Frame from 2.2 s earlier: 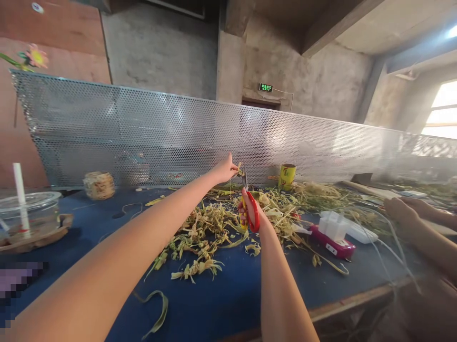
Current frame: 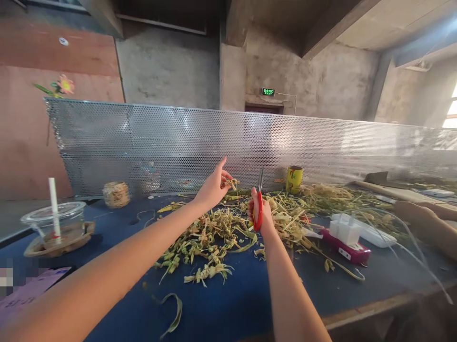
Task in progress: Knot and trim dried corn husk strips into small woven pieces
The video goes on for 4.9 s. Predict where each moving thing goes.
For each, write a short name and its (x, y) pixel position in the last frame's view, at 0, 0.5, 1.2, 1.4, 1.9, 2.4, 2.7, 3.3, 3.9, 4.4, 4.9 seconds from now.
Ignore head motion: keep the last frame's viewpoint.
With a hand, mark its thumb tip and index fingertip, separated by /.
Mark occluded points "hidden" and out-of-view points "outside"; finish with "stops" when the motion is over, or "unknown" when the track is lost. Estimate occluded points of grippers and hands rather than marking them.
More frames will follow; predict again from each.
scissors with red and yellow handles: (258, 201) (224, 209) (211, 229) (206, 235) (208, 229) (226, 217) (245, 206) (246, 207) (247, 210) (267, 206) (242, 208)
small knotted corn husk piece: (233, 183) (206, 206) (166, 206) (172, 208) (176, 207) (199, 184) (227, 170) (231, 176) (232, 177) (246, 180) (210, 200)
left hand: (230, 185)/(227, 157) (206, 212)/(186, 177) (166, 215)/(160, 203) (169, 217)/(162, 204) (173, 216)/(164, 200) (193, 192)/(173, 181) (222, 176)/(202, 161) (229, 182)/(208, 163) (228, 182)/(208, 162) (241, 184)/(222, 167) (204, 202)/(197, 176)
right hand: (254, 188)/(252, 203) (209, 212)/(215, 215) (200, 235)/(214, 235) (195, 241)/(210, 240) (198, 235)/(212, 240) (214, 221)/(229, 226) (238, 199)/(244, 214) (246, 192)/(240, 217) (249, 192)/(243, 220) (265, 188)/(259, 209) (235, 198)/(234, 219)

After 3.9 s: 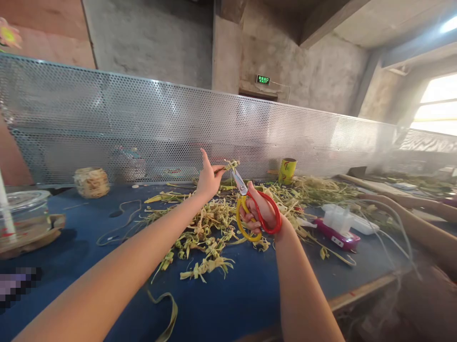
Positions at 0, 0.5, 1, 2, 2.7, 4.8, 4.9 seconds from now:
scissors with red and yellow handles: hidden (292, 193) hidden hidden hidden (191, 262) (145, 282)
small knotted corn husk piece: (231, 165) (244, 170) (207, 190) (177, 214) (183, 209) (167, 198) (170, 204)
left hand: (227, 172)/(204, 148) (239, 174)/(218, 155) (200, 193)/(192, 163) (162, 211)/(146, 176) (172, 213)/(162, 181) (164, 210)/(146, 187) (166, 213)/(149, 188)
right hand: (250, 182)/(244, 212) (267, 178)/(259, 200) (237, 188)/(235, 211) (204, 226)/(202, 254) (205, 224)/(212, 246) (238, 217)/(241, 218) (219, 217)/(221, 218)

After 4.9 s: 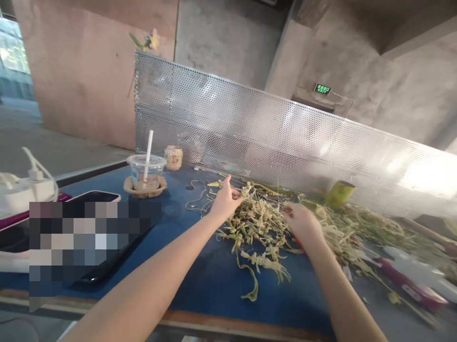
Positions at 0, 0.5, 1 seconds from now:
left hand: (243, 199)/(231, 174) (212, 189)/(197, 162) (204, 186)/(179, 169)
right hand: (282, 216)/(281, 218) (262, 215)/(263, 202) (273, 213)/(270, 208)

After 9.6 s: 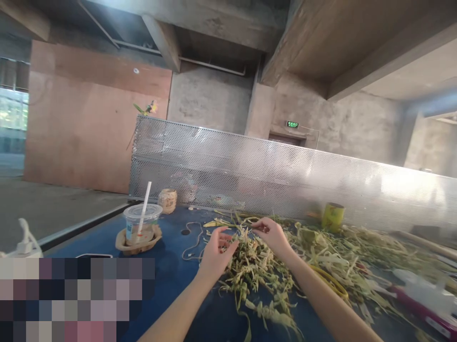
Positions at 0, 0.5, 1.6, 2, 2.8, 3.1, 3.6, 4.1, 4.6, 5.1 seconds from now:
wide green husk strip: (244, 229) (244, 242) (251, 246) (250, 249) (252, 240) (251, 233) (260, 240) (257, 239) (249, 241) (279, 222)
left hand: (236, 239)/(229, 230) (245, 244)/(232, 224) (237, 248)/(253, 233) (241, 249)/(252, 230) (254, 248)/(243, 232) (252, 251)/(240, 232) (252, 259)/(247, 236) (254, 253)/(245, 234) (250, 253)/(242, 234) unknown
right hand: (254, 229)/(253, 228) (260, 246)/(259, 244) (254, 257)/(250, 257) (257, 253)/(254, 255) (268, 236)/(264, 231) (268, 236)/(264, 226) (250, 251)/(253, 252) (259, 243)/(262, 256) (255, 251)/(264, 263) (286, 232)/(281, 236)

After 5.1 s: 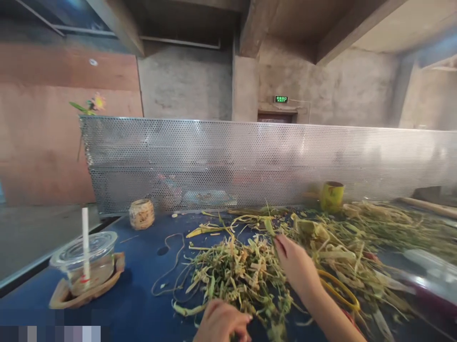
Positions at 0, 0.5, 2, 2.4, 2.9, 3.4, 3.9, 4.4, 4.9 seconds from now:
thin straight pale husk strip: hidden hidden (190, 251) (199, 247) (213, 250) (222, 256) (206, 247) (168, 240) (209, 256)
tapered yellow-green husk leaf: (202, 230) (202, 230) (202, 230) (202, 230) (202, 230) (198, 235) (211, 230) (222, 267) (233, 278)
right hand: (279, 240)/(273, 243) (246, 236)/(242, 230) (177, 232)/(179, 230) (223, 207)/(221, 214) (223, 225)/(225, 224) (205, 236)/(207, 234) (223, 216)/(223, 218) (244, 251)/(240, 254) (248, 270)/(245, 276)

